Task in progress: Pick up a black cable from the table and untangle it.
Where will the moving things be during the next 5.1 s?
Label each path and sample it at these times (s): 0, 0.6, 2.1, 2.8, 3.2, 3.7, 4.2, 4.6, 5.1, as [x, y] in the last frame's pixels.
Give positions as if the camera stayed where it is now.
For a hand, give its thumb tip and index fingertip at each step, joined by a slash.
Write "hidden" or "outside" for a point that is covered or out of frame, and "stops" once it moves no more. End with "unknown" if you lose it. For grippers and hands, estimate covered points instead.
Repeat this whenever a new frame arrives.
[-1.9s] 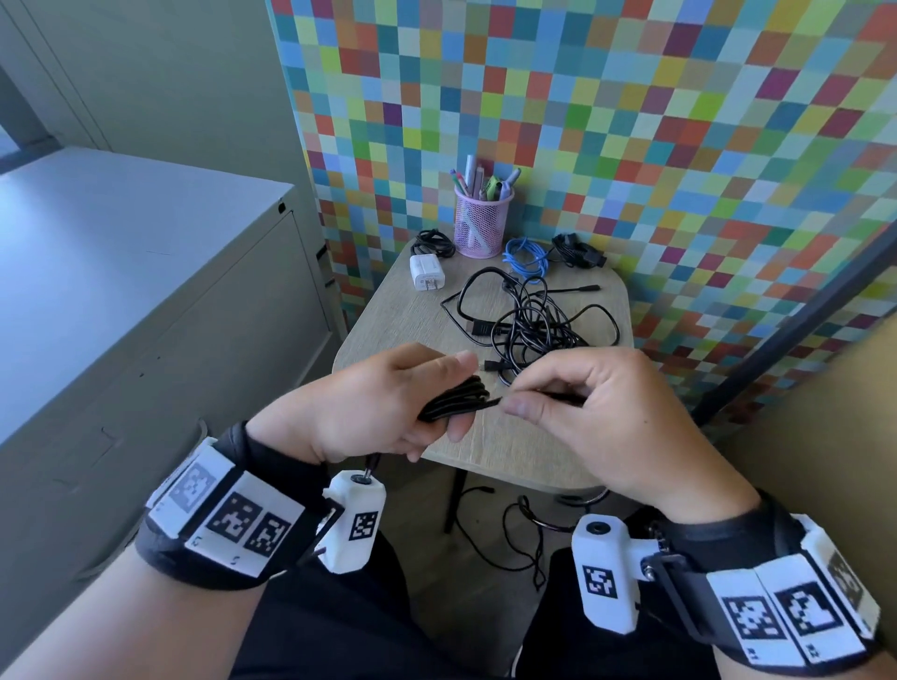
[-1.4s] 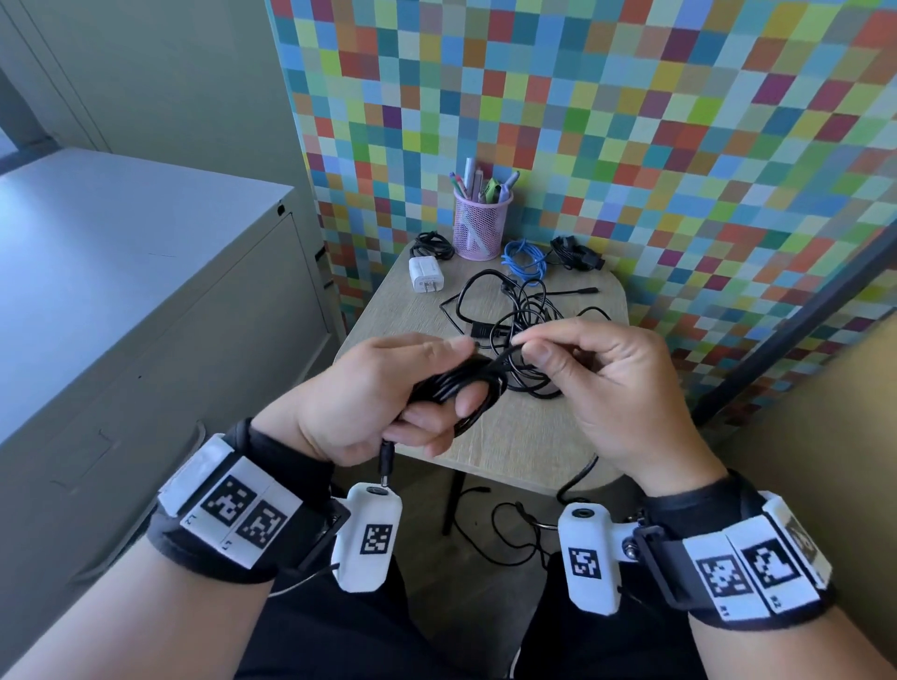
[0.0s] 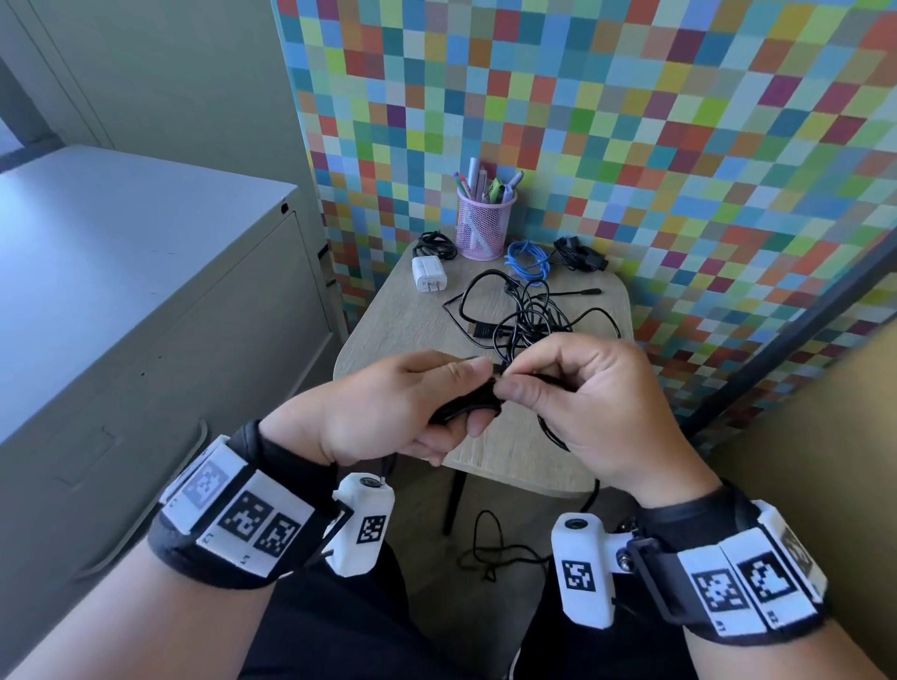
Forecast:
long black barrel-plug cable: [474, 398] [493, 373] [478, 368] [441, 314] [494, 390] [474, 384] [456, 333] [470, 342] [471, 381]
left hand: [491, 364]/[474, 430] [474, 364]/[457, 406] [452, 315]/[448, 378] [456, 300]/[468, 316] [493, 359]/[476, 419] [476, 343]/[497, 417] [461, 298]/[487, 312] [485, 352]/[468, 385] [476, 347]/[505, 411]
right hand: [505, 384]/[510, 387] [530, 342]/[521, 338] [537, 329]/[534, 363] [445, 407]/[450, 433] [506, 381]/[506, 376] [513, 354]/[503, 410] [470, 385]/[454, 412] [486, 402]/[495, 412] [523, 352]/[499, 390]

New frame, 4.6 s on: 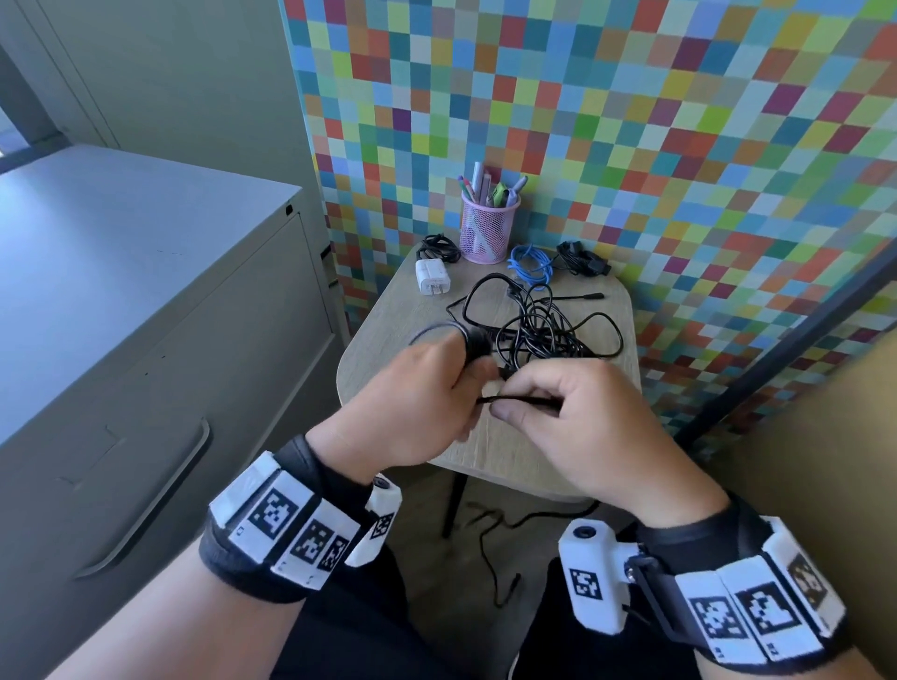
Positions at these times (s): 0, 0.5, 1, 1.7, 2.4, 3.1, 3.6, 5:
long black barrel-plug cable: [475, 345] [477, 384] [482, 338] [499, 365] [506, 389] [491, 348] [501, 402] [507, 320]
left hand: [489, 356]/[473, 388] [481, 351]/[510, 414] [465, 305]/[498, 327] [514, 369]/[479, 411] [491, 348]/[500, 392] [496, 365]/[479, 387] [486, 344]/[490, 400] [477, 293]/[505, 309]
right hand: [491, 405]/[499, 416] [528, 356]/[504, 394] [501, 374]/[486, 402] [497, 415]/[513, 415] [539, 350]/[530, 354] [483, 423]/[506, 446] [518, 376]/[518, 413] [488, 379]/[498, 428]

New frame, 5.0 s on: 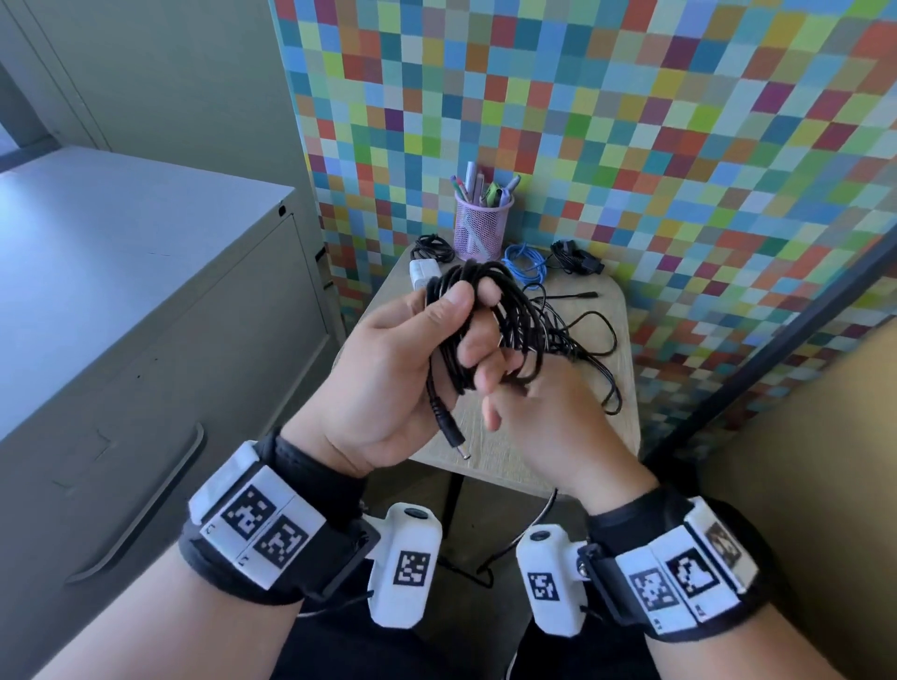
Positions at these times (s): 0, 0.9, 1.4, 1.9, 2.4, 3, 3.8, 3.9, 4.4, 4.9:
long black barrel-plug cable: [498, 320] [494, 433] [511, 411] [506, 401] [485, 380] [489, 377] [454, 348] [443, 345] [435, 339] [454, 355]
left hand: [467, 293]/[495, 309] [501, 370]/[493, 460] [519, 327]/[506, 377] [493, 324]/[503, 335] [492, 320]/[486, 312] [490, 323]/[495, 330] [450, 298]/[449, 302] [437, 286]/[439, 297] [425, 273]/[432, 297] [449, 291]/[450, 308]
right hand: [480, 379]/[490, 427] [531, 374]/[507, 348] [541, 351]/[543, 395] [532, 353]/[516, 349] [495, 390]/[480, 375] [477, 381]/[500, 328] [565, 322]/[568, 364] [569, 323]/[563, 363] [577, 352]/[561, 370] [506, 366]/[484, 350]

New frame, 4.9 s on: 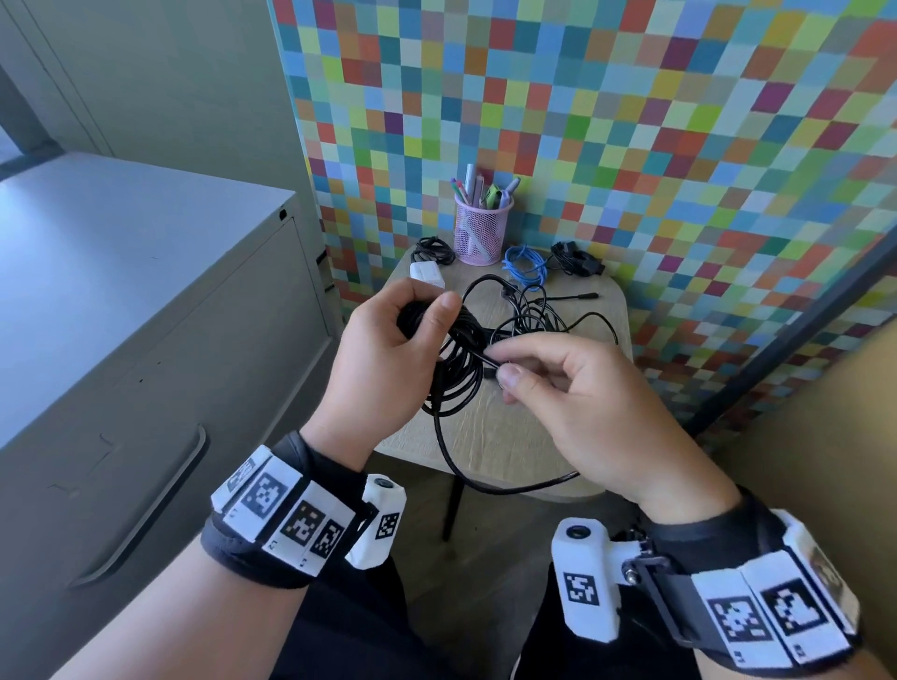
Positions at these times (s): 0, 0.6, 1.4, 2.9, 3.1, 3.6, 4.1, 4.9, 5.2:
long black barrel-plug cable: [454, 358] [451, 351] [487, 349] [488, 363] [469, 357] [447, 323] [438, 305] [514, 340] [507, 344]
left hand: [448, 293]/[450, 311] [424, 275]/[431, 313] [454, 282]/[472, 313] [463, 302]/[473, 327] [443, 297]/[452, 320] [407, 264]/[422, 299] [385, 238]/[403, 279] [459, 266]/[484, 313] [454, 279]/[479, 333]
right hand: [506, 369]/[484, 352] [559, 340]/[537, 332] [514, 361]/[472, 354] [512, 342]/[518, 372] [507, 347]/[476, 361] [525, 338]/[516, 364] [544, 363]/[516, 355] [488, 365]/[471, 369] [492, 366]/[487, 362]

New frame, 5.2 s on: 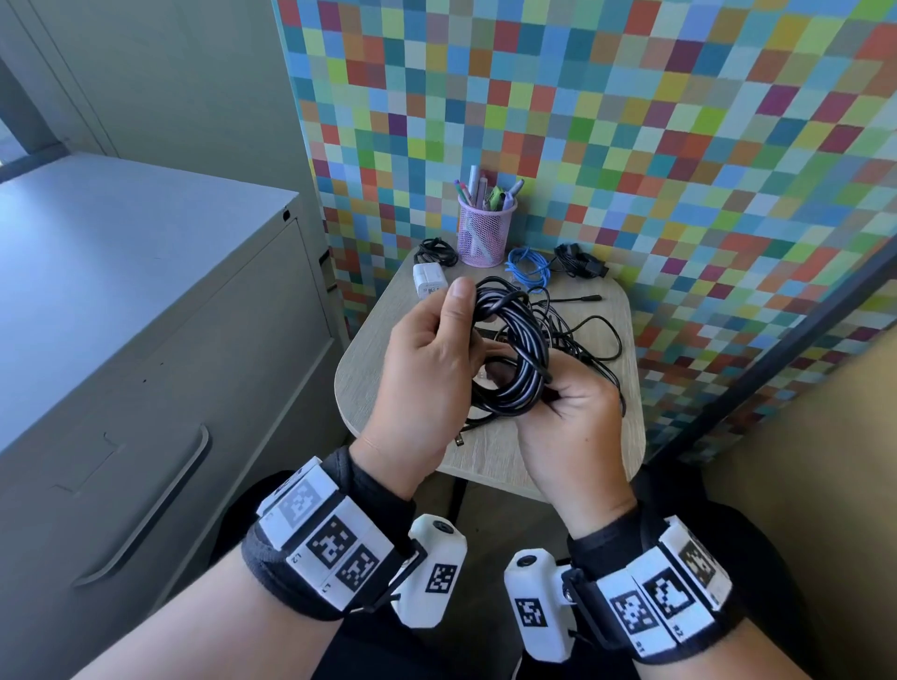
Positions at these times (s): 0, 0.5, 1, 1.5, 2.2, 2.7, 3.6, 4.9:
long black barrel-plug cable: [512, 346] [493, 345] [515, 357] [505, 348] [499, 331] [480, 325] [460, 317] [489, 328]
left hand: [459, 282]/[484, 335] [451, 282]/[462, 332] [485, 298]/[486, 348] [470, 290]/[476, 327] [464, 274]/[470, 320] [451, 284]/[458, 308] [450, 292]/[448, 309] [468, 311]/[477, 337]
right hand: [496, 368]/[491, 364] [508, 401]/[476, 383] [490, 389]/[484, 381] [482, 359]/[494, 345] [495, 365]/[528, 379] [477, 350]/[462, 361] [547, 323]/[528, 349] [536, 352]/[481, 354]

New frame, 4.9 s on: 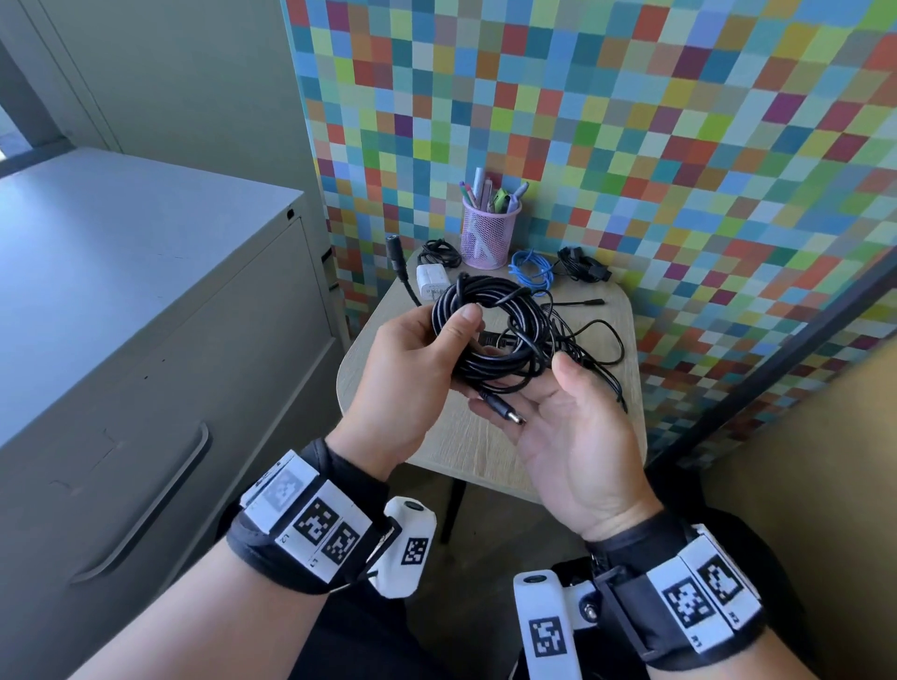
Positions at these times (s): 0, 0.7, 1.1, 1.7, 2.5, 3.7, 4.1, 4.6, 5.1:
long black barrel-plug cable: [493, 331] [498, 356] [507, 354] [518, 347] [561, 336] [515, 335] [519, 344] [512, 353] [510, 357]
left hand: [472, 313]/[481, 339] [479, 328]/[451, 335] [477, 325]/[454, 347] [472, 358]/[465, 323] [470, 338]/[484, 330] [500, 337]/[516, 355] [509, 368]/[513, 351] [509, 377]/[520, 362] [494, 361]/[512, 353]
right hand: [541, 355]/[485, 357] [500, 378]/[502, 361] [514, 373]/[527, 330] [515, 368]/[543, 322] [569, 348]/[578, 322] [533, 353]/[529, 326] [533, 362]/[526, 342] [520, 376]/[516, 357] [525, 372]/[531, 354]

